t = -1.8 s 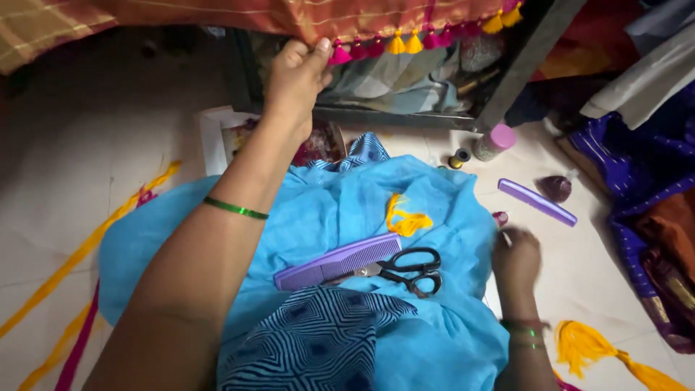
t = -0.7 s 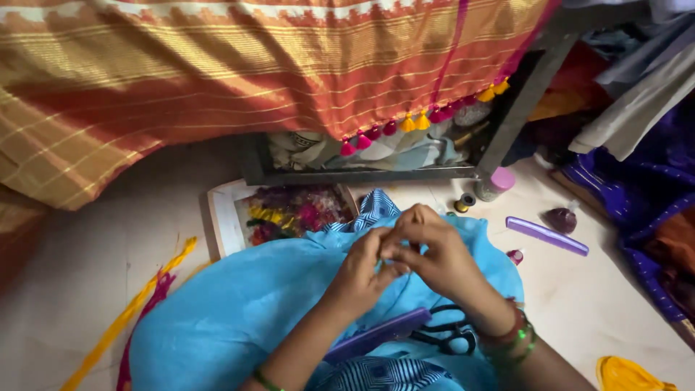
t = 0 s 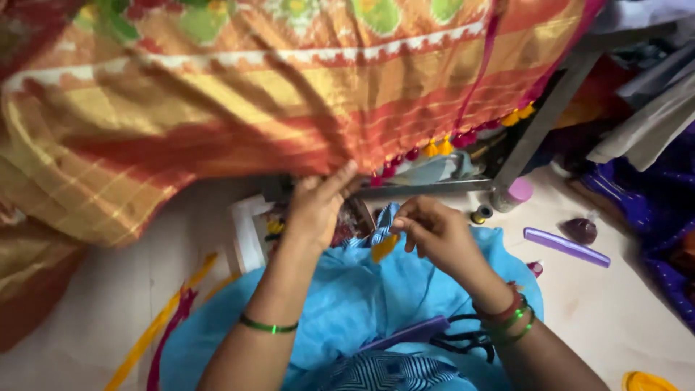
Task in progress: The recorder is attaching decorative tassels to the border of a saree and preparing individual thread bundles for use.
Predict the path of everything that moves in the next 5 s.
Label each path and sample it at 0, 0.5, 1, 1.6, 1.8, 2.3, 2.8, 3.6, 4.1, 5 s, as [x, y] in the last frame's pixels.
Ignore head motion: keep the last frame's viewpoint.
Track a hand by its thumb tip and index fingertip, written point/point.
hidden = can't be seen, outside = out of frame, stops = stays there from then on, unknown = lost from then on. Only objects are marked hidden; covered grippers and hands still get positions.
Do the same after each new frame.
orange and gold silk saree: [293, 92] [293, 107] [287, 110] [275, 107] [276, 103] [284, 100] [283, 103] [276, 101] [276, 107] [333, 125]
yellow thread bundle: [383, 249] [367, 224] [368, 228] [361, 220] [358, 217] [372, 216] [370, 216] [380, 177] [365, 209] [323, 204]
left hand: [347, 168]/[346, 162] [359, 195]/[353, 173] [361, 201]/[362, 191] [364, 197]/[373, 187] [359, 189]/[368, 182] [363, 185]/[379, 201] [357, 192]/[369, 203] [353, 190]/[362, 179] [354, 205]/[369, 211] [328, 198]/[322, 201]
right hand: [397, 223]/[397, 223] [379, 208]/[376, 208] [374, 208]/[373, 207] [397, 191]/[402, 184] [376, 188]/[377, 180] [399, 168]/[406, 169] [398, 175]/[403, 175] [424, 147]/[429, 145] [385, 258]/[373, 238] [439, 212]/[441, 196]

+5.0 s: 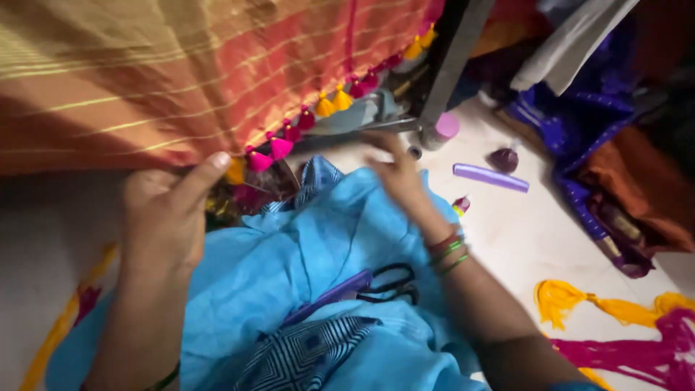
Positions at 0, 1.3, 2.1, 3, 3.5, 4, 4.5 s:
orange and gold silk saree: [217, 71] [117, 53] [75, 51] [106, 32] [86, 24] [100, 29] [102, 30]
yellow thread bundle: [233, 171] [233, 161] [234, 180] [247, 158] [251, 177] [255, 167] [254, 168]
wide purple comb: [329, 300] [269, 170] [231, 205] outside stops
left hand: [218, 163]/[213, 168] [232, 144]/[242, 151] [231, 145]/[237, 141] [248, 170]/[265, 173] [245, 154]/[256, 153] [249, 152]/[264, 153] [247, 150]/[263, 150]
right hand: [364, 159]/[365, 140] [302, 176]/[273, 163] [304, 183]/[253, 175] [282, 162]/[271, 157] [259, 156]/[244, 166] outside outside

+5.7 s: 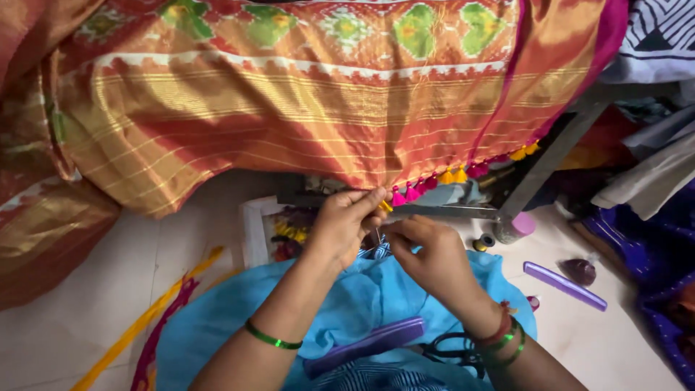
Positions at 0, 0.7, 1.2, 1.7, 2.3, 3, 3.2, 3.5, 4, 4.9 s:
orange and gold silk saree: [315, 98] [320, 100] [314, 100] [317, 99] [298, 96] [311, 93] [311, 98] [307, 99] [315, 101] [318, 104]
yellow thread bundle: [384, 205] [385, 209] [381, 206] [376, 215] [371, 206] [365, 196] [353, 202] [358, 202] [366, 202] [370, 204]
left hand: [379, 192]/[387, 201] [379, 192]/[389, 198] [376, 190]/[385, 199] [386, 206]/[382, 213] [358, 191]/[357, 181] [370, 199]/[373, 194] [369, 200]/[364, 192] [366, 208]/[365, 193] [372, 204]/[373, 196] [378, 205]/[374, 199]
right hand: [396, 238]/[393, 228] [417, 223]/[409, 204] [378, 240]/[388, 216] [405, 178]/[397, 171] [355, 174]/[351, 168] [406, 212]/[397, 200] [381, 198]/[361, 189] [361, 183]/[357, 171] [409, 221]/[392, 211] [389, 198]/[388, 199]

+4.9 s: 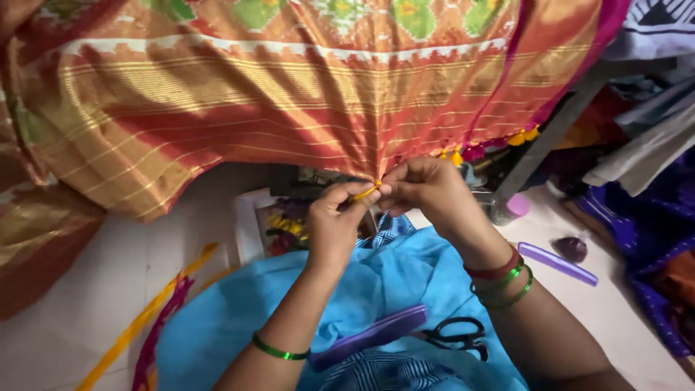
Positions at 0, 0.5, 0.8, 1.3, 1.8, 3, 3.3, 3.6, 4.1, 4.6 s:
yellow thread bundle: [366, 192] [377, 191] [375, 191] [374, 185] hidden [383, 186] stops
left hand: [374, 193]/[371, 188] [365, 180]/[363, 190] [363, 185]/[360, 184] [378, 196]/[376, 190] [370, 192]/[368, 193] [386, 204]/[385, 194] [374, 184]/[383, 166] [371, 183]/[367, 182] [381, 196]/[379, 194] [373, 188]/[373, 185]
right hand: [387, 186]/[385, 187] [387, 182]/[381, 187] [384, 183]/[380, 187] [399, 199]/[396, 192] [386, 195]/[380, 173] [396, 190]/[394, 191] [400, 195]/[400, 190] [401, 188]/[397, 184] [400, 199]/[398, 192] [398, 184]/[397, 157]

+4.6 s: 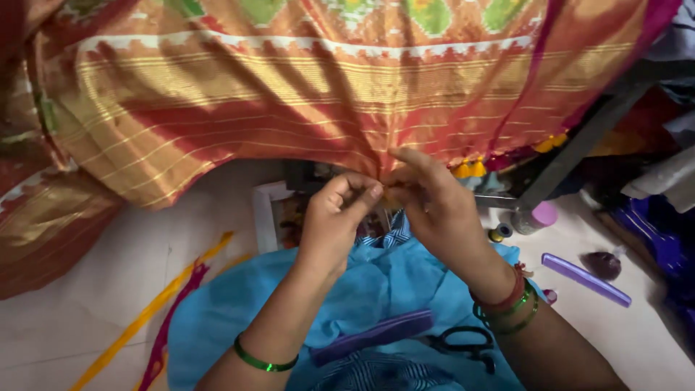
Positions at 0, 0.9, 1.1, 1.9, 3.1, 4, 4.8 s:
yellow thread bundle: [389, 193] [389, 200] [387, 208] [380, 194] [364, 182] stops
black-handled scissors: [450, 343] [450, 343] [450, 343] [438, 349] [447, 268] [477, 234] [441, 203]
left hand: [377, 189]/[378, 186] [383, 193]/[379, 191] [370, 185]/[370, 185] [366, 209]/[365, 208] [347, 194]/[343, 197] [361, 184]/[370, 187] [360, 192]/[365, 198]
right hand: [400, 187]/[399, 159] [405, 193]/[403, 188] [407, 192]/[416, 191] [436, 339]/[427, 330] [479, 311]/[480, 308] [487, 285]/[500, 252] [453, 255]/[467, 209]

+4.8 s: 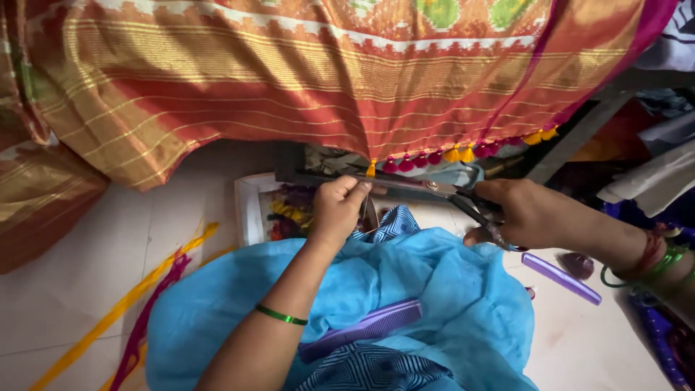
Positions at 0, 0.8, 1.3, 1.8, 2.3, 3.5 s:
orange and gold silk saree: [315, 71] [315, 71] [315, 71] [338, 88] [374, 87] [394, 50]
yellow thread bundle: [371, 171] [342, 200] [350, 209] [394, 215] [423, 221] hidden
black-handled scissors: [451, 194] [457, 332] [459, 333] stops
left hand: [368, 183]/[372, 190] [339, 202]/[348, 203] [345, 212]/[355, 210] [375, 158]/[385, 149] [379, 162]/[397, 173] [354, 220]/[333, 184]
right hand: [460, 246]/[473, 203] [486, 358]/[472, 333] [362, 230]/[361, 222] [403, 234]/[400, 233] [429, 241]/[427, 239] [553, 271]/[553, 268]

